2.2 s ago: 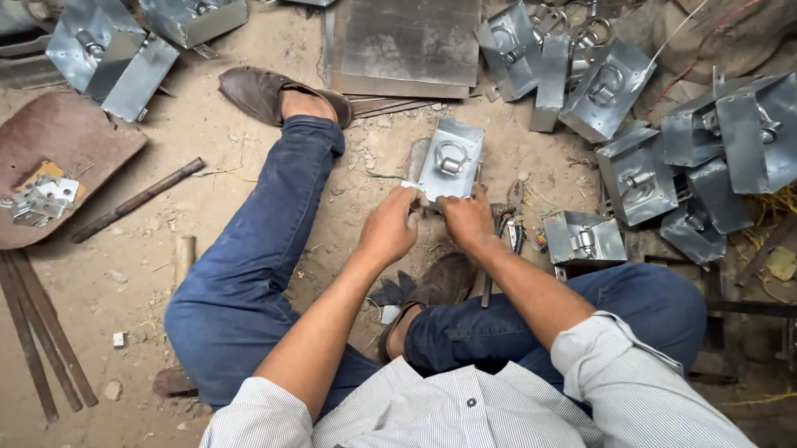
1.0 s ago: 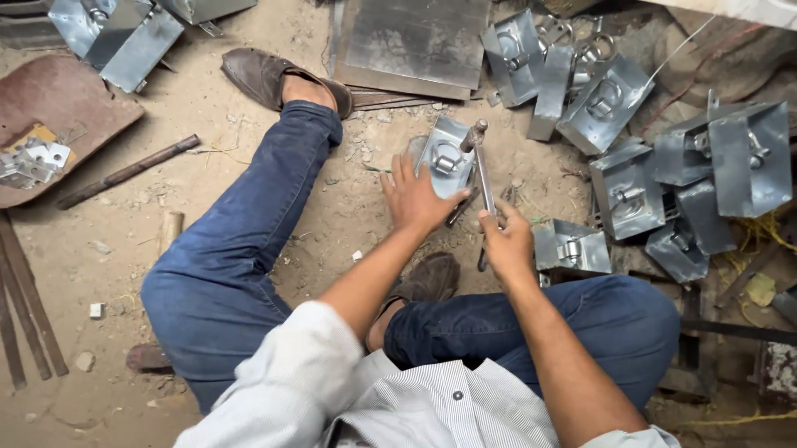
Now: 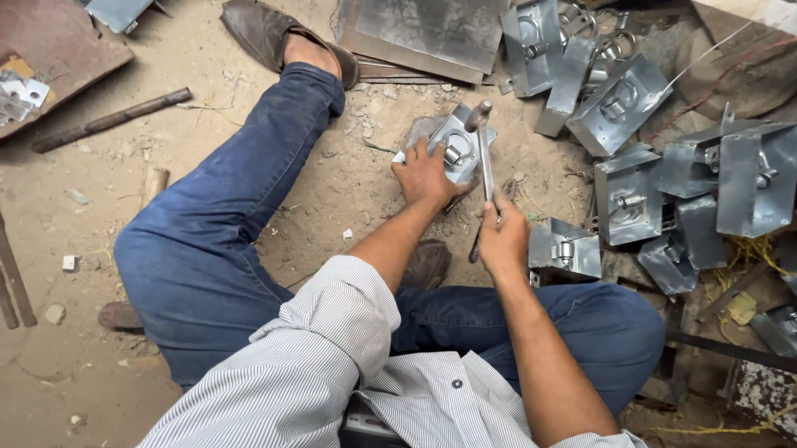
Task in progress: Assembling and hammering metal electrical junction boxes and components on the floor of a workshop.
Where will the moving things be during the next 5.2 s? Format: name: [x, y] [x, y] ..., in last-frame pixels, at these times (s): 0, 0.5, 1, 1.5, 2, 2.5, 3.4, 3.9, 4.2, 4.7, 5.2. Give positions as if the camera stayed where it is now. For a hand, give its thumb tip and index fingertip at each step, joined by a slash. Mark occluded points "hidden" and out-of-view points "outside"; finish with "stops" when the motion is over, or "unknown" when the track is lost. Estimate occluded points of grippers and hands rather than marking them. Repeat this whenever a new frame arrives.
galvanized metal box with ring handle: [456, 148] [455, 148] [458, 144] [457, 141] [451, 149] [455, 145] [445, 148] [467, 117] [442, 108] [419, 111] [432, 119]
ball-peen hammer: [486, 162] [477, 182] [480, 177] [513, 158] [530, 153] [528, 153] [523, 155] [541, 138] [508, 165] [491, 172] [506, 164]
left hand: [469, 194]/[438, 149] [471, 191]/[437, 148] [469, 189]/[438, 143] [472, 185]/[436, 140] [447, 118]/[444, 112] [446, 139]/[450, 125] [424, 192]/[427, 184] [468, 176]/[459, 147] [455, 161]/[445, 143] [444, 154]/[431, 140] [448, 177]/[448, 156]
right hand: [486, 206]/[492, 185] [484, 216]/[487, 204] [483, 217]/[487, 202] [500, 190]/[504, 176] [511, 182]/[517, 172] [509, 182]/[514, 172] [505, 184]/[512, 171] [521, 177]/[512, 195] [493, 198]/[490, 206] [487, 201]/[488, 212] [501, 198]/[498, 211]

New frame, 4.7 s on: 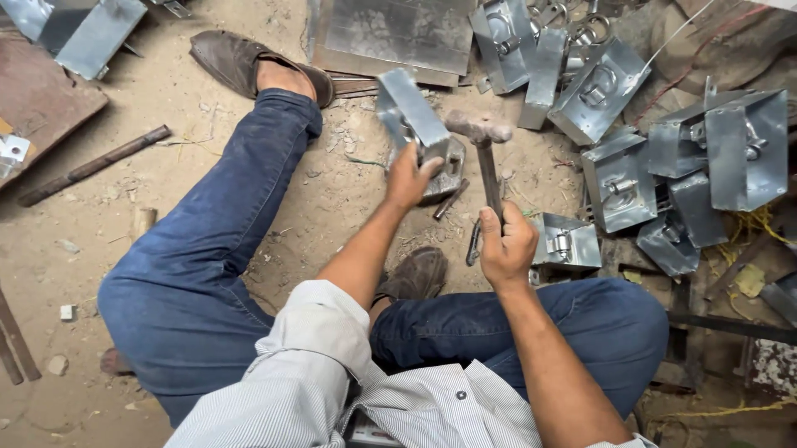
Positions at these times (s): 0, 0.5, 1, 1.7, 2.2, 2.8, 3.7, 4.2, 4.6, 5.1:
galvanized metal box with ring handle: [412, 118] [426, 125] [430, 132] [431, 129] [450, 109] [445, 140] [441, 145] [438, 143] [436, 143] [431, 145]
ball-peen hammer: [488, 177] [503, 168] [501, 190] [489, 196] [545, 162] [537, 161] [525, 165] stops
left hand: [442, 159]/[427, 145] [449, 181]/[447, 160] [442, 184]/[440, 157] [442, 186]/[438, 162] [439, 158]/[448, 150] [435, 185]/[439, 179] [363, 154]/[362, 143] [477, 191]/[447, 170] [478, 186]/[440, 173] [439, 176]/[420, 162]
right hand: [486, 207]/[489, 218] [501, 202]/[499, 215] [495, 224]/[496, 236] [480, 224]/[485, 238] [525, 193]/[511, 212] [518, 190]/[509, 212] [506, 190]/[500, 212] stops

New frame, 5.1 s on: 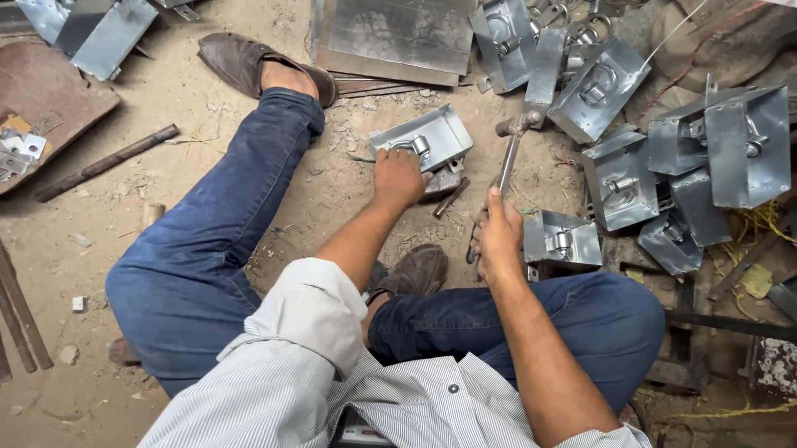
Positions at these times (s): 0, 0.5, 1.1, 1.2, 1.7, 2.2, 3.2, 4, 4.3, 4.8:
galvanized metal box with ring handle: [421, 143] [429, 154] [395, 165] [397, 166] [414, 155] [419, 156] [419, 142] [417, 145] [425, 138] [430, 99]
ball-peen hammer: [509, 164] [512, 164] [510, 156] [514, 157] [523, 159] [509, 166] [493, 172] [481, 194] [463, 199] [464, 204]
left hand: [431, 174]/[412, 160] [426, 169]/[396, 156] [395, 169]/[365, 159] [397, 171]/[367, 157] [417, 159]/[387, 146] [420, 164]/[389, 143] [421, 194]/[414, 163] [383, 158]/[345, 145] [403, 166]/[387, 172] [402, 125]/[402, 136]
right hand: [495, 188]/[485, 208] [504, 187]/[488, 206] [502, 187]/[483, 208] [505, 192]/[485, 209] [500, 194]/[488, 214] [497, 188]/[482, 207] [487, 188]/[474, 209] [481, 190]/[469, 212] [465, 195]/[454, 217] [465, 197]/[453, 218]

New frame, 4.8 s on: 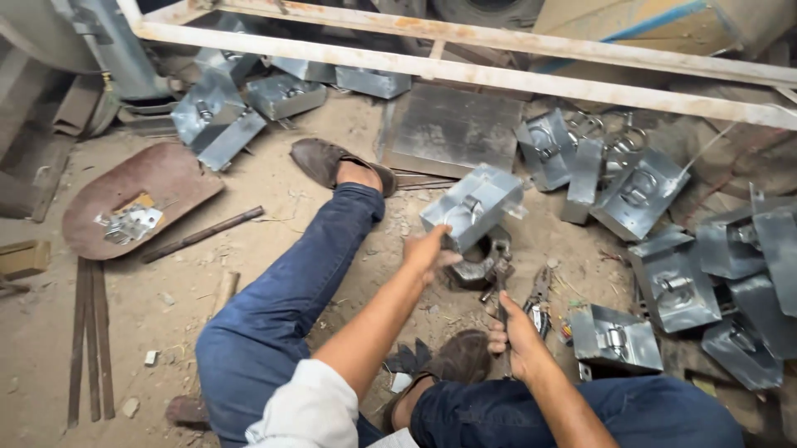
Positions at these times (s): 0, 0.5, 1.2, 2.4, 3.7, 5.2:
galvanized metal box with ring handle: [472, 208] [251, 120] hidden hidden hidden hidden
ball-peen hammer: [502, 299] [504, 310] [500, 312] [489, 273] [495, 281] [515, 281]
galvanized metal box with ring handle: [640, 193] [640, 193] [640, 193] [640, 193] [522, 207] [462, 231]
left hand: [446, 226]/[445, 235] [263, 143]/[265, 154] [268, 97]/[272, 108] [460, 316]/[457, 300] [453, 287]/[447, 274] [457, 309]/[449, 263]
right hand: [503, 293]/[492, 312] [505, 297]/[490, 316] [502, 301]/[489, 320] [494, 293]/[503, 284] [514, 257]/[514, 256] [516, 306]/[511, 310]

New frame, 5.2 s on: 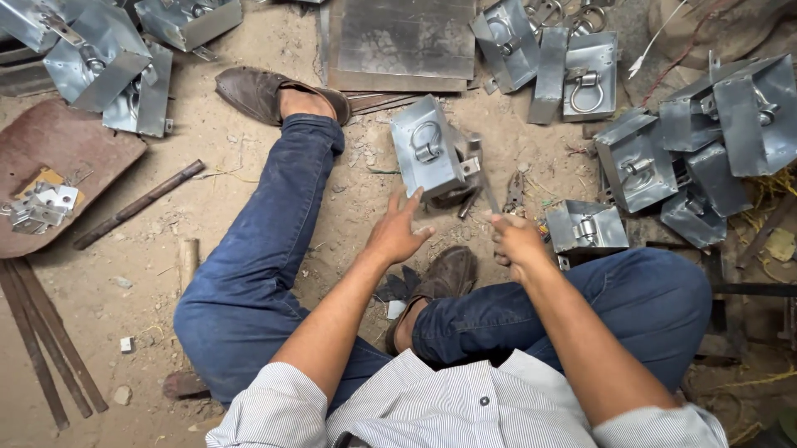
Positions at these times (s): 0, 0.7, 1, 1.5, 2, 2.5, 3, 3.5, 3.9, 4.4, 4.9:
ball-peen hammer: [488, 193] [541, 170] [572, 219] [530, 277] [528, 188] [504, 172] [520, 148] [529, 136] [486, 175] [472, 173] [463, 186]
galvanized metal box with ring handle: [427, 148] [431, 160] [444, 161] [436, 173] [436, 160] [439, 149] [437, 154] [433, 149] [430, 159] [436, 161] [439, 157]
left hand: [433, 232]/[418, 186] [436, 218]/[428, 195] [444, 221]/[437, 197] [435, 225]/[430, 200] [434, 222]/[429, 197] [427, 127]/[426, 125] [428, 124]/[426, 129] [463, 200]/[450, 188] [423, 201]/[433, 194] [437, 206]/[437, 204] [438, 205]/[437, 204]
right hand: [492, 219]/[487, 224] [536, 220]/[516, 223] [574, 302]/[538, 287] [537, 360]/[501, 331] [545, 259]/[520, 247] [506, 211]/[505, 221] [517, 191]/[510, 193] [532, 183]/[517, 187] [493, 208]/[494, 220] [483, 204]/[482, 210] [475, 216]/[475, 208]

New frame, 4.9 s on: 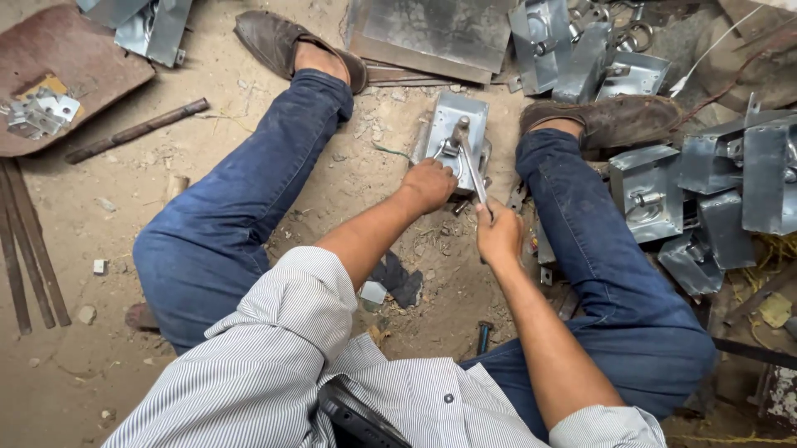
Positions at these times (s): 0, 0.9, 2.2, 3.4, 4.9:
ball-peen hammer: [473, 172] [516, 146] [484, 157] [499, 200] [539, 165]
left hand: [445, 188]/[444, 187] [442, 181]/[443, 177] [441, 186]/[446, 181] [434, 187]/[444, 167] [461, 207]/[443, 182]
right hand: [479, 205]/[481, 198] [502, 178]/[504, 179] [489, 187]/[494, 184] [492, 215]/[485, 226] [530, 186]/[517, 212]

